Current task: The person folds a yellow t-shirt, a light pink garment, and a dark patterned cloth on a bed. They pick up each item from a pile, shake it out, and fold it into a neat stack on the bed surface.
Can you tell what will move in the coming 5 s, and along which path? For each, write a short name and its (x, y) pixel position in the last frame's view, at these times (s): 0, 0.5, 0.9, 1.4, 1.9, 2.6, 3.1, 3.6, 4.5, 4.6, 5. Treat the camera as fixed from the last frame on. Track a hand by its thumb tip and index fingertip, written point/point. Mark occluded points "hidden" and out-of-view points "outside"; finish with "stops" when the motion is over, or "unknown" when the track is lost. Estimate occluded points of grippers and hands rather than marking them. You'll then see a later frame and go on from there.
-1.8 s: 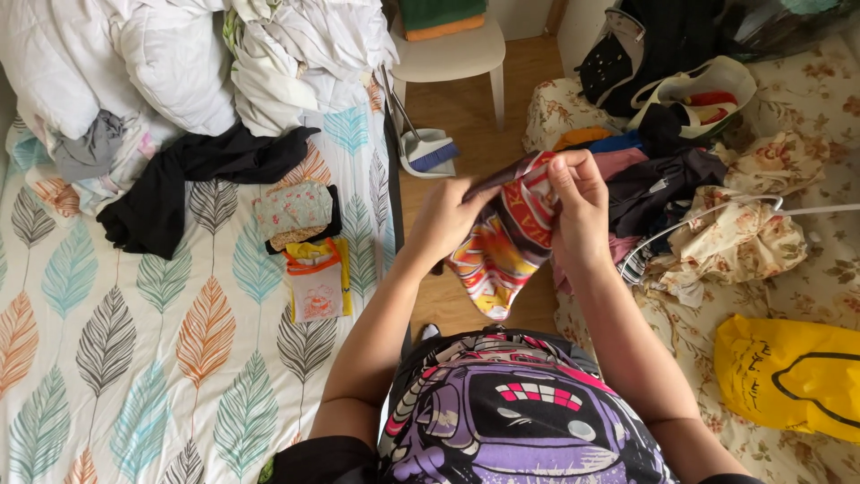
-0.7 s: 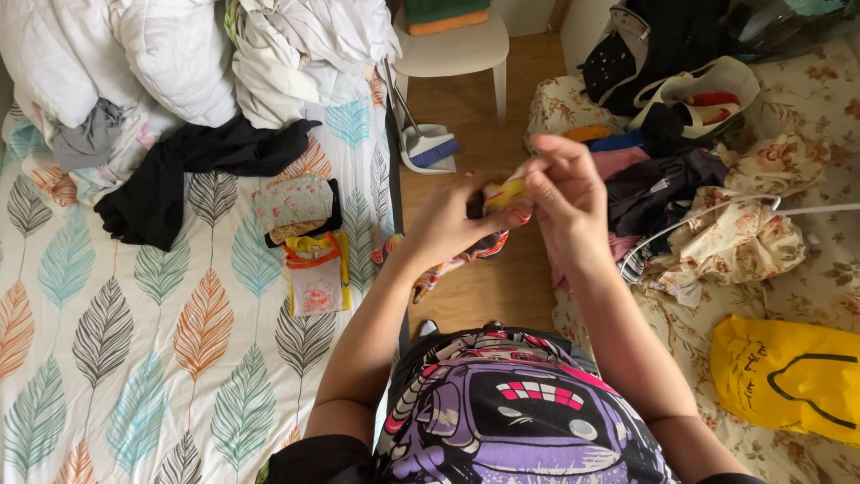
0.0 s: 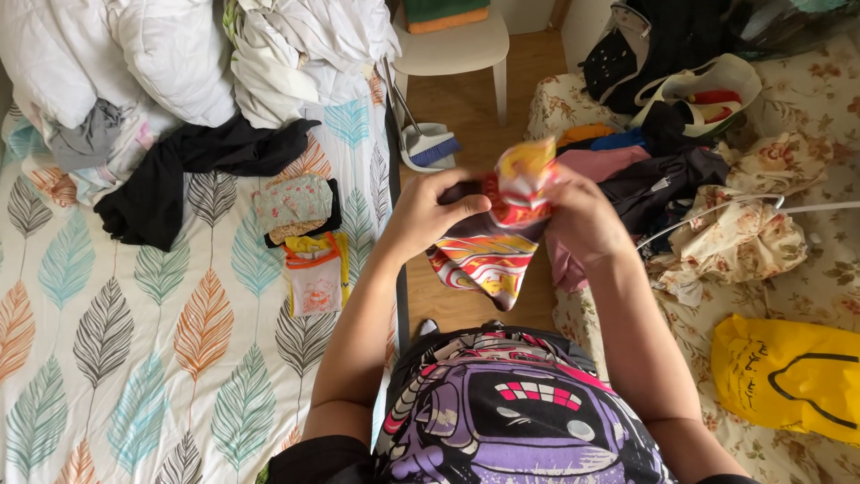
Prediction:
dark maroon t-shirt with red and white emblem: (500, 231) (501, 197) (489, 230) (500, 251) (482, 241) (487, 220) (480, 198) (443, 188) (470, 226) (489, 242) (488, 229)
left hand: (490, 207)/(486, 182) (446, 173)/(401, 136) (515, 205)/(506, 185) (526, 225)/(531, 170) (512, 195)/(509, 186) (492, 174)/(483, 168) (465, 119)/(471, 105) (452, 100)/(451, 106) (401, 83)/(398, 81) (497, 169)/(483, 123) (471, 168)/(456, 166)
right hand: (545, 191)/(522, 166) (596, 143)/(615, 134) (518, 187)/(529, 165) (513, 205)/(526, 203) (523, 222)/(553, 223) (523, 174)/(523, 165) (511, 210)/(510, 200) (493, 213)/(487, 210) (537, 168)/(536, 166) (521, 169)/(520, 160) (545, 223)/(557, 201)

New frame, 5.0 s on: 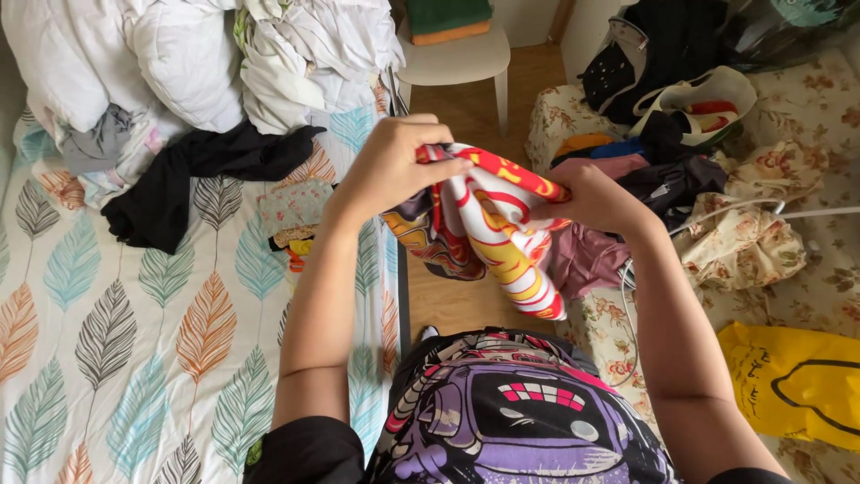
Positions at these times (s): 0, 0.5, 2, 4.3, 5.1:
dark maroon t-shirt with red and white emblem: (484, 226) (487, 215) (511, 239) (420, 186) (366, 360)
left hand: (464, 164)/(450, 163) (510, 212)/(502, 141) (364, 263)/(351, 217) unknown
right hand: (540, 219)/(551, 198) (546, 202)/(532, 178) (710, 136)/(703, 141) (624, 203)/(622, 208) (506, 413)/(499, 405)

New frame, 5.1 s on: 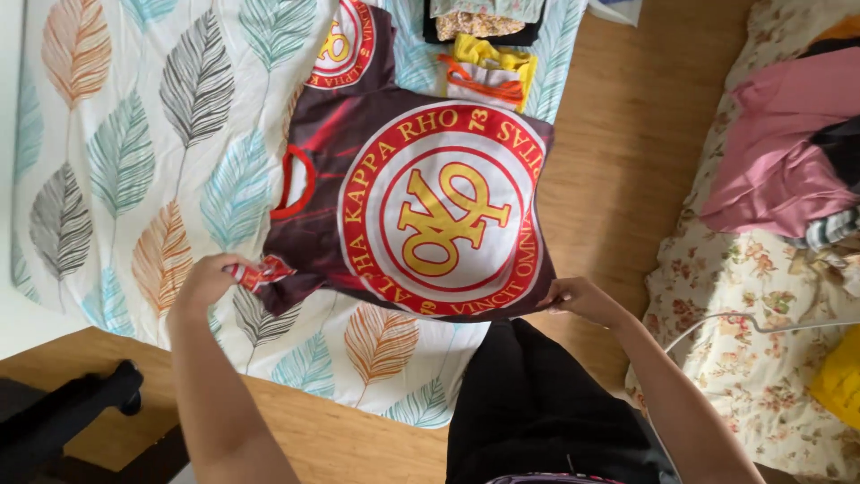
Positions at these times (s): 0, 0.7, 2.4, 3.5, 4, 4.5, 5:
dark maroon t-shirt with red and white emblem: (417, 204) (416, 258) (397, 185) (409, 224) (406, 221) (408, 234) (410, 237)
left hand: (234, 285)/(254, 271) (289, 229)/(279, 221) outside (278, 209)/(265, 205) (285, 234)/(268, 241) (280, 263)/(260, 244) (298, 260)/(263, 257)
right hand: (548, 313)/(544, 303) (548, 260)/(548, 244) (803, 321)/(751, 325) (537, 264)/(547, 259) (532, 263)/(528, 269) (537, 286)/(543, 296) (525, 284)/(531, 292)

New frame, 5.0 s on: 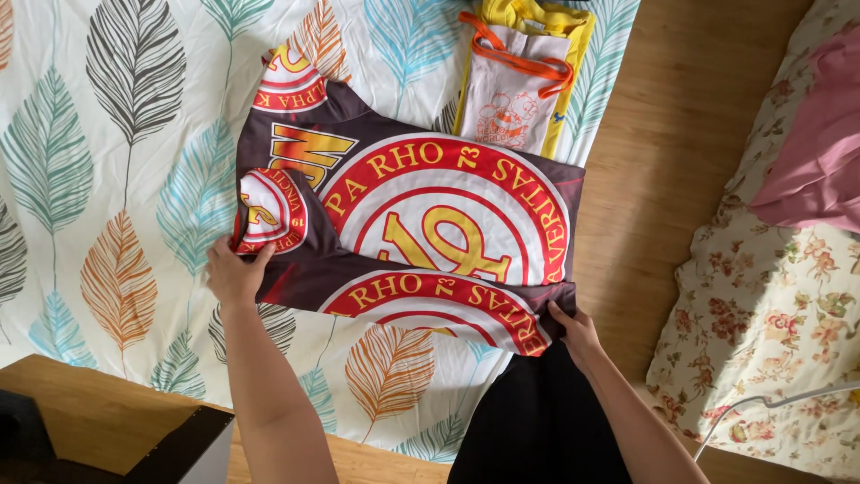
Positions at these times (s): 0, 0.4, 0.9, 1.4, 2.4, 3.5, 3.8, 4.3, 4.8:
dark maroon t-shirt with red and white emblem: (413, 229) (407, 226) (404, 236) (413, 252) (388, 266) (386, 258) (383, 258) (386, 262) (386, 209)
left hand: (273, 247)/(228, 240) (251, 265)/(240, 278) (246, 262)/(200, 256) (308, 93)/(272, 84) (223, 242)/(213, 220) (234, 251)/(224, 237) (226, 248)/(234, 241) (289, 218)/(251, 207) (257, 164)/(225, 141)
right hand: (546, 301)/(550, 307) (552, 290)/(558, 300) (547, 297)/(563, 294) (580, 230)/(597, 180) (579, 281)/(567, 284) (322, 265)/(304, 228) (341, 283)/(324, 284) (531, 245)/(564, 219) (559, 212)/(578, 193)

